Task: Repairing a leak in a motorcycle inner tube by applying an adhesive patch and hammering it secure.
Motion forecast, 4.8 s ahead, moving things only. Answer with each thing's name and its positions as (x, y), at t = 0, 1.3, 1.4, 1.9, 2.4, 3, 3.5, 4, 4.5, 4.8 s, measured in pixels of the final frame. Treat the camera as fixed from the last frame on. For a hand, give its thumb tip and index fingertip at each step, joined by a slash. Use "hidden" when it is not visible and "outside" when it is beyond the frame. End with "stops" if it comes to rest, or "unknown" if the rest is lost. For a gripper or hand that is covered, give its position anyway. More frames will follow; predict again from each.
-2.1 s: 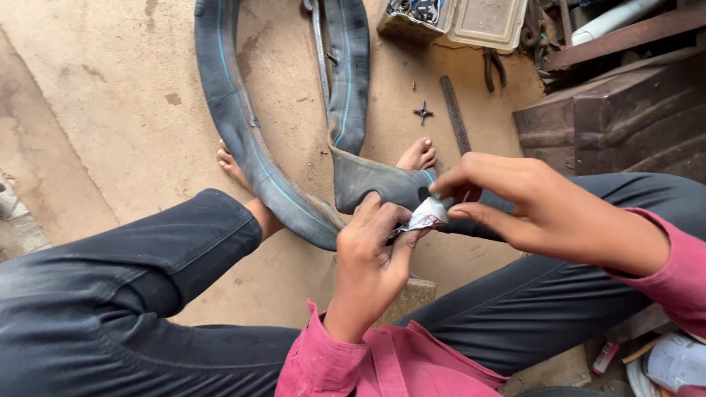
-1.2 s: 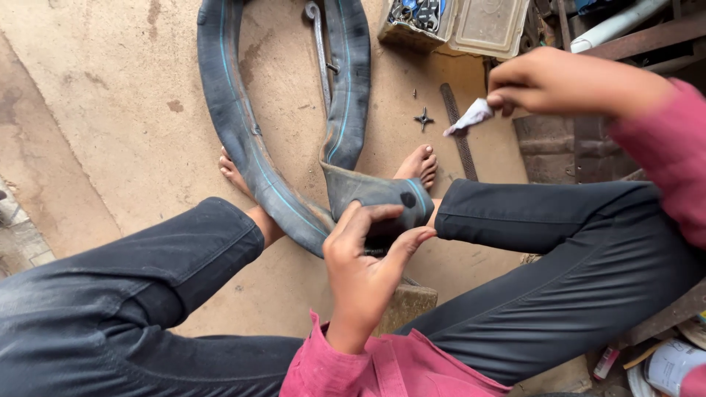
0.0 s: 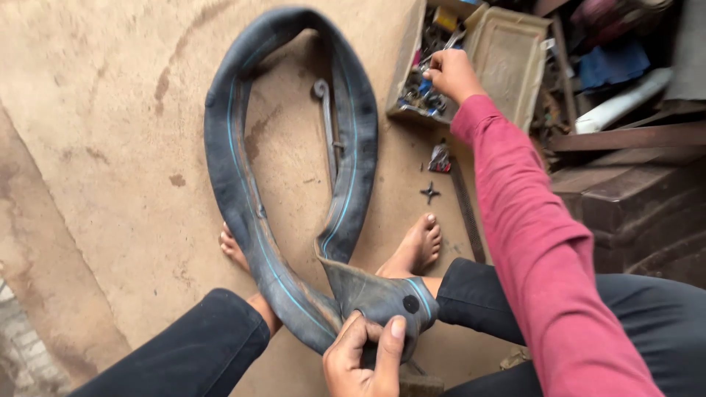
grey motorcycle inner tube with blue stripe: (366, 296) (377, 354) (374, 358) (389, 352) (387, 359) (384, 360) (384, 363) stops
round black patch with blue backing: (426, 75) (493, 331) (514, 332) (470, 361) (478, 375) outside outside outside outside outside
left hand: (396, 322)/(387, 344) (389, 374)/(373, 363) (389, 381)/(355, 362) (402, 387)/outside (386, 386)/(401, 373) (377, 385)/(392, 369) (380, 386)/(393, 372) (380, 389)/(393, 376) stops
right hand: (424, 77)/(433, 74) (488, 313)/(484, 329) (503, 296)/(502, 326) (472, 328)/(436, 326) (467, 348)/(468, 352) outside/(419, 390) outside/(416, 391) outside/(415, 393) outside outside

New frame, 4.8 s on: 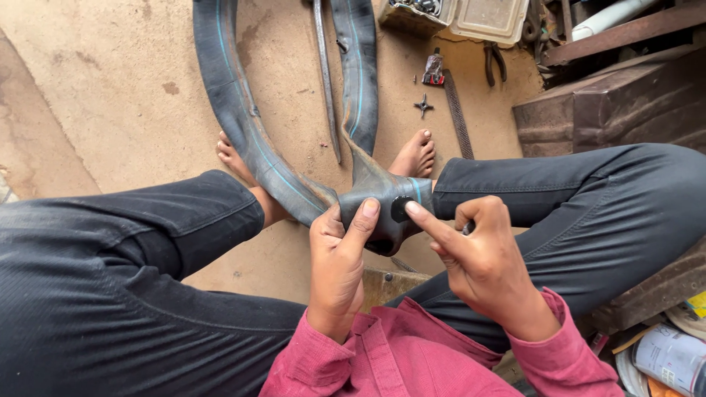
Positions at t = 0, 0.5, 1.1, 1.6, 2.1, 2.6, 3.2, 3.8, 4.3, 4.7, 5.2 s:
round black patch with blue backing: (468, 227) (457, 229) (463, 233) (465, 230) (468, 225) (469, 229) (457, 245) (472, 236) (465, 232) (465, 228) (470, 229)
right hand: (434, 243)/(413, 208) (426, 244)/(402, 212) (431, 248)/(409, 217) (432, 247)/(406, 219) (435, 239)/(410, 210) (438, 244)/(415, 213) (431, 259)/(404, 232) (437, 251)/(414, 221) (431, 246)/(410, 218) (430, 241)/(410, 213) (431, 243)/(416, 212)

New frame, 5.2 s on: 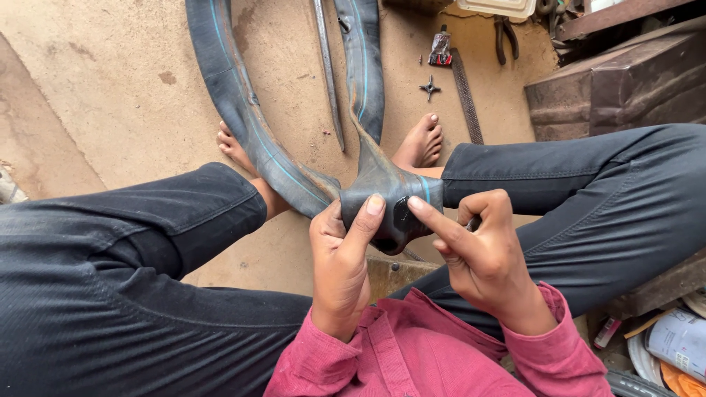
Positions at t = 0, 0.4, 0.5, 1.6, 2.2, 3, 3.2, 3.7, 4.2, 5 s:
grey motorcycle inner tube with blue stripe: (377, 179) (376, 181) (375, 179) (374, 180) (372, 192) (362, 193) (359, 200) (374, 186) stops
round black patch with blue backing: (474, 223) hidden hidden (463, 225) (502, 210) (481, 199) (476, 195) (430, 200) (414, 209) (416, 215)
left hand: (374, 202)/(387, 199) (373, 203)/(385, 199) (374, 201)/(386, 198) (372, 201)/(384, 196) (405, 213)/(370, 243) (385, 209)/(348, 219) (373, 205)/(321, 194) (413, 221)/(409, 200) (404, 224)/(401, 221) (404, 226)/(405, 220)
right hand: (434, 237)/(418, 206) (439, 239)/(421, 204) (436, 244)/(415, 210) (431, 242)/(406, 214) (530, 173)/(480, 140) (485, 192)/(486, 154) (479, 189)/(482, 166) (431, 209)/(467, 113) (428, 210)/(444, 129) (424, 209)/(415, 150)

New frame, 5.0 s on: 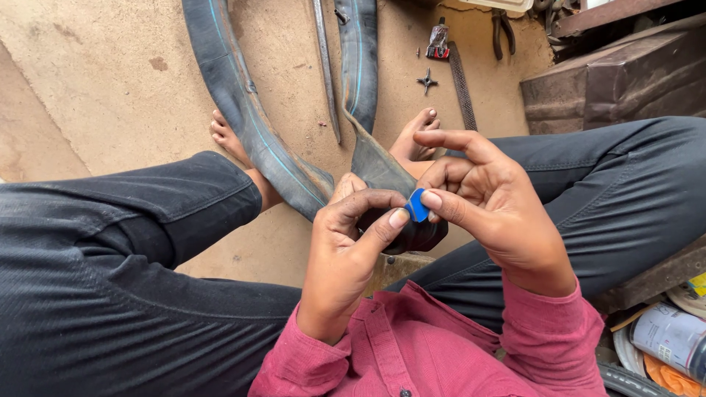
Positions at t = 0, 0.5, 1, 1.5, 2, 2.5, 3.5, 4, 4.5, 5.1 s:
grey motorcycle inner tube with blue stripe: (378, 173) (373, 173) (370, 172) (368, 171) (371, 169) (369, 174) (361, 171) stops
round black patch with blue backing: (418, 205) (414, 198) (415, 201) (419, 215) (411, 205) (415, 213) (398, 199) (413, 198) (432, 180) (404, 199)
blue backing film piece: hidden hidden hidden hidden hidden hidden (392, 195) (397, 206) (290, 107) (290, 107)
left hand: (406, 216)/(406, 210) (400, 210)/(397, 200) (386, 210)/(386, 195) (402, 209)/(395, 207) (397, 210)/(396, 202) (394, 211)/(394, 213) (386, 206)/(384, 203) (390, 216)/(383, 220) (378, 196)/(379, 210) (393, 207)/(387, 203)
right hand: (427, 199)/(419, 140) (423, 195)/(428, 131) (427, 199)/(436, 129) (430, 205)/(430, 133) (424, 203)/(432, 131) (428, 206)/(427, 136) (413, 202)/(429, 142) (431, 198)/(463, 123) (449, 183)/(493, 128) (417, 189)/(449, 150)

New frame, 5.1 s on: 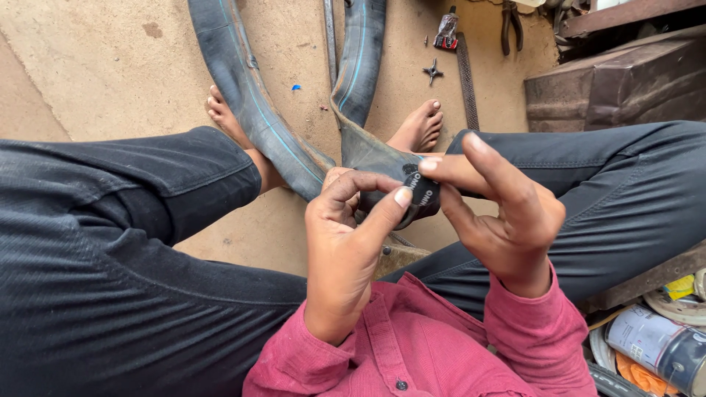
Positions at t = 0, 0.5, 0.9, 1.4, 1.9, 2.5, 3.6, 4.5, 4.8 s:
grey motorcycle inner tube with blue stripe: (373, 158) (373, 157) (375, 188) (398, 181) (401, 178) (400, 178) (392, 174) (397, 171) (398, 172)
round black patch with blue backing: (420, 189) (427, 180) (451, 193) (446, 209) (435, 205) (429, 206) (414, 208) (416, 213) (417, 213)
left hand: (408, 196)/(401, 192) (402, 194)/(389, 180) (392, 219)/(337, 163) (404, 209)/(395, 160) (408, 201)/(399, 158) (414, 203)/(394, 158) (405, 201)/(383, 182) (409, 206)/(388, 185) (408, 207)/(389, 187)
right hand: (432, 180)/(476, 138) (451, 186)/(462, 125) (466, 197)/(473, 152) (457, 213)/(468, 167) (447, 212)/(471, 156) (440, 210)/(465, 155) (437, 220)/(459, 178) (419, 224)/(448, 165) (422, 227)/(444, 161)

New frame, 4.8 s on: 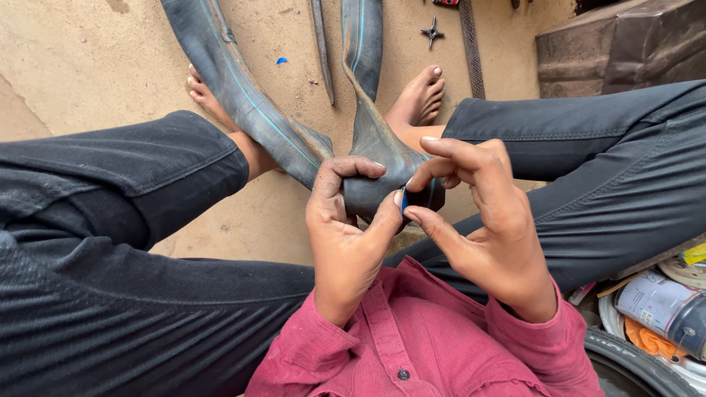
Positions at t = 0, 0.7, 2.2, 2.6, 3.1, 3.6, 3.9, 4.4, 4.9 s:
grey motorcycle inner tube with blue stripe: (384, 154) (383, 157) (377, 160) (374, 161) stops
round black patch with blue backing: (406, 200) (411, 200) (397, 206) (391, 205) (387, 200) (390, 204) (389, 202) (393, 192) (395, 200)
left hand: (396, 193)/(375, 171) (395, 195)/(367, 173) (389, 198)/(362, 179) (393, 198)/(362, 180) (389, 197)/(356, 181) (386, 196)/(353, 180) stops
right hand: (412, 214)/(432, 141) (430, 213)/(467, 157) (420, 225)/(391, 215) (411, 238)/(379, 232) (417, 220)/(385, 205) (414, 222)/(393, 195) (399, 215)/(385, 193) (398, 208)/(393, 195) (409, 193)/(409, 188)

